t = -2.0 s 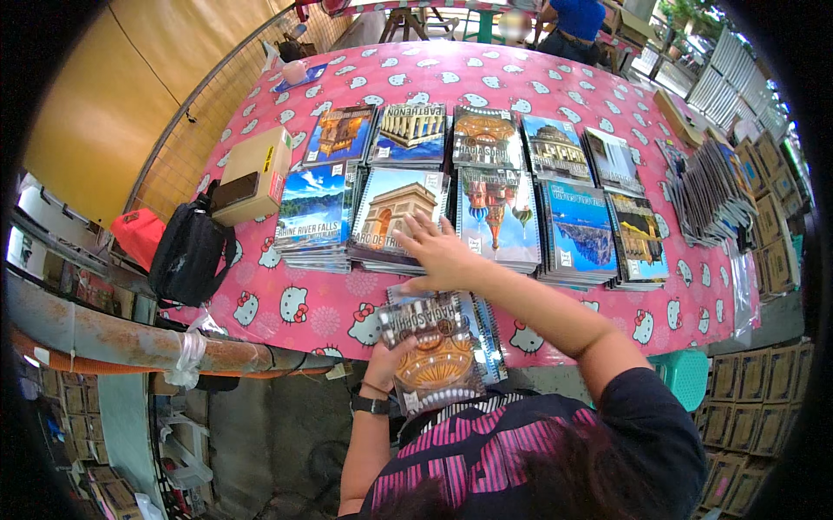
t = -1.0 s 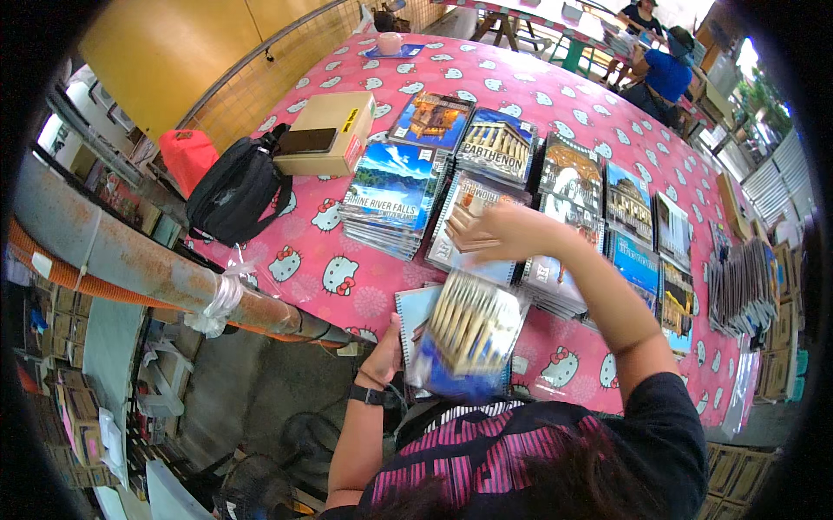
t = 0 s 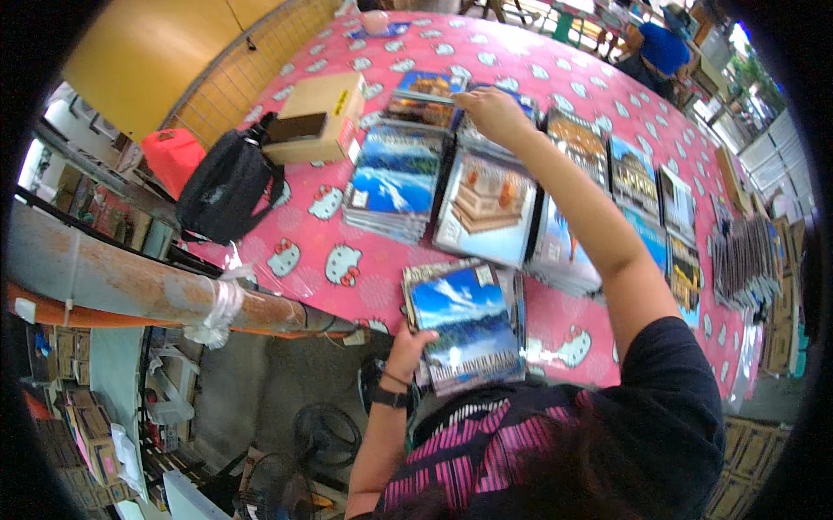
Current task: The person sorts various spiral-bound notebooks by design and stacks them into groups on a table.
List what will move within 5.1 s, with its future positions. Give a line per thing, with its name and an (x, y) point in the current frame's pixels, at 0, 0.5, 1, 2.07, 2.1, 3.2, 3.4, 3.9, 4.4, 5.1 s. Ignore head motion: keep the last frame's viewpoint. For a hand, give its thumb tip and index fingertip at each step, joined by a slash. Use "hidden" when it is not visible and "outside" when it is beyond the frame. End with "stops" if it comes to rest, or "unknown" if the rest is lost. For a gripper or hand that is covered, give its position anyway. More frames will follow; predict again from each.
stack of spiral notebooks: (465, 325) (488, 341) (601, 371) (612, 374) (612, 370) (612, 378) (614, 383) (569, 379) (506, 341) (527, 348)
Torre de Belem notebook: (427, 99) (494, 346) (605, 376) hidden hidden hidden hidden hidden hidden hidden
yellow palace notebook: (685, 276) (685, 276) (683, 298) hidden hidden hidden hidden hidden hidden hidden
Svartifoss waterfall notebook: (677, 203) (677, 203) (677, 203) (579, 366) (577, 362) (559, 341) hidden hidden hidden hidden
Ibiza Cala Salada notebook: (647, 240) (647, 240) (647, 240) (647, 240) (641, 262) (612, 379) (637, 375) hidden hidden hidden
Bode Museum notebook: (634, 179) (634, 179) (634, 179) (634, 179) (634, 179) (672, 292) (605, 384) (566, 380) (506, 342) hidden
St. Basil's Cathedral notebook: (564, 244) (564, 244) (564, 244) (564, 244) (564, 244) (564, 244) (564, 244) (564, 244) (583, 233) (531, 355)
left hand: (432, 331)/(429, 317) (468, 349)/(465, 333) (590, 369)/(586, 350) (599, 356)/(584, 341) (603, 357)/(584, 340) (598, 369)/(572, 345) (599, 362)/(593, 350) (543, 382)/(545, 370) (471, 338)/(473, 331) (486, 346)/(451, 316)
right hand: (466, 106)/(458, 101) (515, 350)/(537, 313) (676, 334)/(678, 320) (663, 330)/(662, 300) (653, 316)/(657, 280) (698, 325)/(696, 313) (672, 368)/(671, 343) (606, 383)/(598, 349) (575, 279)/(570, 256) (574, 150)/(576, 142)

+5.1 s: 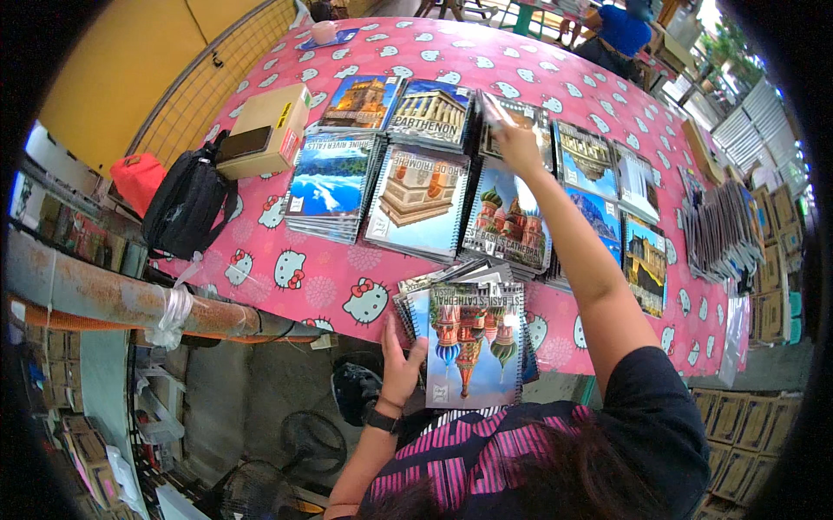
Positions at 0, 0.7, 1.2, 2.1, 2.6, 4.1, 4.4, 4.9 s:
stack of spiral notebooks: (469, 338) (458, 336) (461, 334) (450, 329) (457, 329) (495, 344) stops
Hagia Sophia notebook: (513, 127) (457, 337) hidden hidden hidden hidden hidden hidden
Arc de Triomphe notebook: (416, 200) (419, 224) (456, 335) hidden hidden hidden hidden hidden
Rhine River Falls notebook: (331, 174) (331, 174) (331, 174) (446, 329) (459, 327) hidden hidden hidden
Torre de Belem notebook: (361, 101) (361, 101) (361, 101) (361, 101) (370, 113) (454, 321) hidden hidden
yellow palace notebook: (646, 265) (646, 265) (646, 265) (646, 265) (646, 265) (541, 330) (503, 341) hidden
Svartifoss waterfall notebook: (638, 183) (638, 183) (638, 183) (638, 183) (638, 183) (638, 183) (627, 179) (492, 353)
left hand: (422, 340)/(389, 315) (410, 328)/(399, 305) (437, 336)/(416, 306) (409, 326)/(395, 300) (435, 328)/(396, 292) (455, 328)/(422, 295) (460, 345)/(427, 296) (458, 318)/(437, 282)
right hand: (495, 131)/(498, 123) (457, 258)/(436, 240) (438, 133)/(434, 129) (364, 183)/(357, 166) (394, 84)/(383, 82) (595, 332)/(583, 307) (611, 205)/(617, 185) (581, 283)/(584, 229)

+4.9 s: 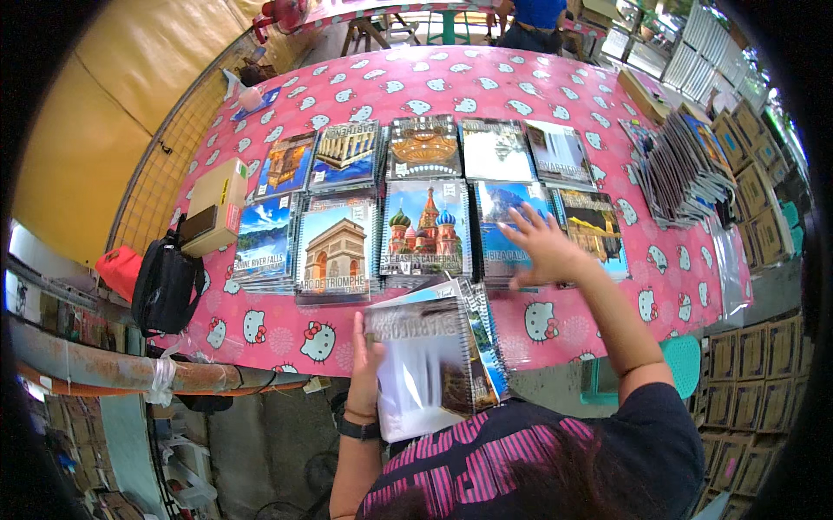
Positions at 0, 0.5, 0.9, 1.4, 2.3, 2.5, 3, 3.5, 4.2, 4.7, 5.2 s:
stack of spiral notebooks: (433, 361) (421, 356) (426, 352) (429, 350) (435, 352) (430, 354) (419, 342) (418, 356) (418, 351) (422, 340) (431, 352)
Ibiza Cala Salada notebook: (515, 227) (414, 357) (424, 352) (428, 349) hidden hidden hidden hidden hidden hidden hidden
Bode Museum notebook: (496, 149) (496, 149) (487, 149) (490, 146) (432, 356) (425, 357) hidden hidden hidden hidden hidden
St. Basil's Cathedral notebook: (426, 227) (426, 227) (426, 227) (426, 227) (423, 229) (420, 210) (422, 339) hidden hidden hidden hidden
Hagia Sophia notebook: (424, 147) (424, 147) (424, 147) (424, 147) (424, 147) (424, 147) (425, 145) (411, 356) hidden hidden hidden
Arc de Triomphe notebook: (336, 247) (336, 247) (336, 247) (336, 247) (336, 247) (336, 247) (336, 247) (336, 247) (432, 346) (438, 334) hidden
Parthenon notebook: (346, 153) (346, 153) (346, 153) (346, 153) (346, 153) (346, 153) (346, 153) (346, 153) (346, 153) (387, 158) (432, 349)
left hand: (378, 341)/(365, 312) (386, 354)/(363, 317) (401, 354)/(365, 325) (371, 350)/(352, 319) (402, 354)/(360, 318) (374, 346)/(356, 320) (402, 355)/(353, 318) (389, 342)/(346, 308) (392, 347)/(368, 313) (363, 332)/(358, 307) (410, 340)/(356, 306)
right hand: (518, 276)/(507, 222) (479, 256)/(462, 231) (486, 162)/(487, 158) (484, 162)/(489, 160) (405, 207)/(393, 206) (439, 219)/(415, 220) (437, 162)/(467, 136) (430, 223)/(428, 183) (343, 198)/(354, 186) (427, 139)/(421, 122) (278, 276)/(264, 240)

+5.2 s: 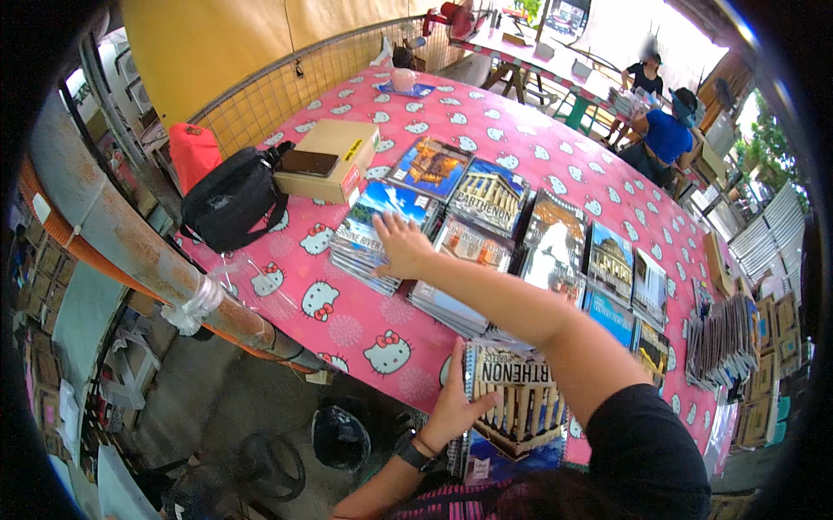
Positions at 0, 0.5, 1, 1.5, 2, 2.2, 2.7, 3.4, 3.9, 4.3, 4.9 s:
stack of spiral notebooks: (512, 413) (494, 406) (508, 398) (514, 393) (529, 401) (525, 408) (518, 417) (500, 420) (615, 461) (695, 436) (685, 409)
Rhine River Falls notebook: (385, 227) (491, 403) (511, 397) (457, 356) (486, 376) (471, 393) hidden hidden hidden hidden hidden
Torre de Belem notebook: (431, 168) (431, 168) (426, 166) (522, 379) (554, 389) (544, 391) (519, 420) (501, 423) (615, 463) (698, 439) (687, 411)
left hand: (497, 395)/(456, 341) (427, 365)/(438, 334) (488, 390)/(468, 348) (471, 378)/(449, 339) (499, 425)/(518, 400) (463, 386)/(459, 354) (459, 383)/(479, 392) (425, 378)/(443, 398) (558, 425)/(567, 439) (672, 404)/(674, 417) (667, 382)/(664, 396)
right hand: (375, 267)/(381, 224) (519, 306)/(499, 299) (451, 183)/(449, 181) (579, 433)/(574, 399) (572, 384)/(586, 351) (550, 404)/(585, 358) (576, 412)/(537, 397) (565, 430)/(542, 397) (657, 465)/(630, 455) (718, 434)/(699, 427) (706, 408)/(690, 405)

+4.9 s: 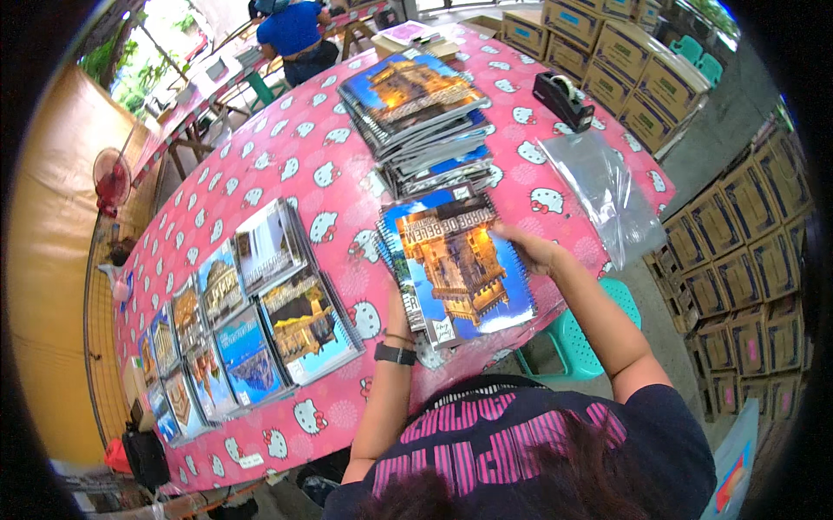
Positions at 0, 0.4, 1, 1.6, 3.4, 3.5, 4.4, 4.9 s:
stack of spiral notebooks: hidden hidden hidden (308, 388) (259, 458) (258, 460) (255, 460) (246, 465)
Torre de Belem notebook: (463, 268) (465, 269) (452, 255) stops
Ibiza Cala Salada notebook: (251, 357) (251, 357) (251, 357) (251, 357) (265, 457) (264, 459) hidden hidden
Bode Museum notebook: (220, 285) (220, 285) (220, 285) (220, 285) (189, 327) (184, 348) hidden hidden
St. Basil's Cathedral notebook: (210, 380) (210, 380) (210, 380) (210, 380) (210, 380) (210, 380) (244, 468) hidden
Hagia Sophia notebook: (187, 313) (187, 313) (187, 313) (187, 313) (187, 313) (187, 313) (193, 312) (241, 471)
left hand: (388, 278)/(419, 281) (402, 294)/(430, 291) (399, 290)/(406, 274) (278, 419)/(309, 409) (232, 459)/(239, 450) (228, 460)/(238, 449) (242, 465)/(237, 457) (231, 469)/(229, 458)
right hand: (496, 229)/(484, 239) (499, 236)/(479, 242) (515, 189)/(534, 156) (332, 428)/(315, 411) (205, 339)/(204, 332) (207, 366)/(206, 356) (197, 337)/(193, 321) (204, 430)/(184, 415)

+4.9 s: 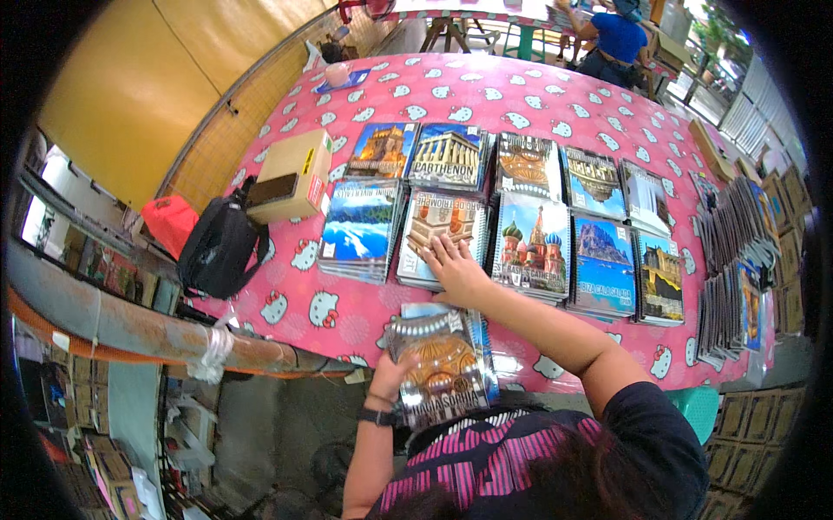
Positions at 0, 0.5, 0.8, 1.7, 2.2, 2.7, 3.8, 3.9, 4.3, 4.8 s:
stack of spiral notebooks: (442, 364) (409, 369) (374, 364) (388, 363) (387, 370) (513, 383) (548, 380) (546, 384) (538, 389) (521, 385)
Arc de Triomphe notebook: (442, 239) (409, 376) (374, 367) hidden hidden hidden hidden hidden hidden hidden
Parthenon notebook: (449, 157) (445, 158) (406, 204) hidden hidden hidden hidden hidden hidden hidden
Rhine River Falls notebook: (359, 224) (359, 224) (359, 224) (389, 368) (364, 323) (509, 326) hidden hidden hidden hidden
Torre de Belem notebook: (381, 151) (381, 151) (381, 151) (393, 146) (392, 385) (511, 392) hidden hidden hidden hidden
yellow palace notebook: (660, 278) (660, 278) (660, 278) (660, 278) (660, 278) (658, 280) (555, 390) (550, 400) hidden hidden
Svartifoss waterfall notebook: (647, 199) (647, 199) (647, 199) (647, 199) (647, 199) (647, 199) (631, 229) (592, 364) (540, 403) hidden
Ibiza Cala Salada notebook: (604, 264) (604, 264) (604, 264) (604, 264) (604, 264) (604, 264) (604, 264) (604, 264) (610, 266) (521, 388)
left hand: (414, 357)/(407, 340) (385, 370)/(375, 357) (336, 364)/(344, 354) (357, 371)/(351, 358) (358, 369)/(355, 359) (488, 373)/(484, 360) (522, 381)/(503, 366) (523, 375)/(501, 363) (517, 394)/(500, 380) (500, 394)/(472, 369)
right hand: (437, 290)/(428, 251) (441, 197)/(439, 170) (426, 237)/(421, 228) (391, 173)/(391, 162) (429, 338)/(415, 314) (645, 328)/(649, 286) (642, 249)/(637, 243) (626, 319)/(609, 295) (606, 313)/(598, 286) (581, 201)/(585, 187)

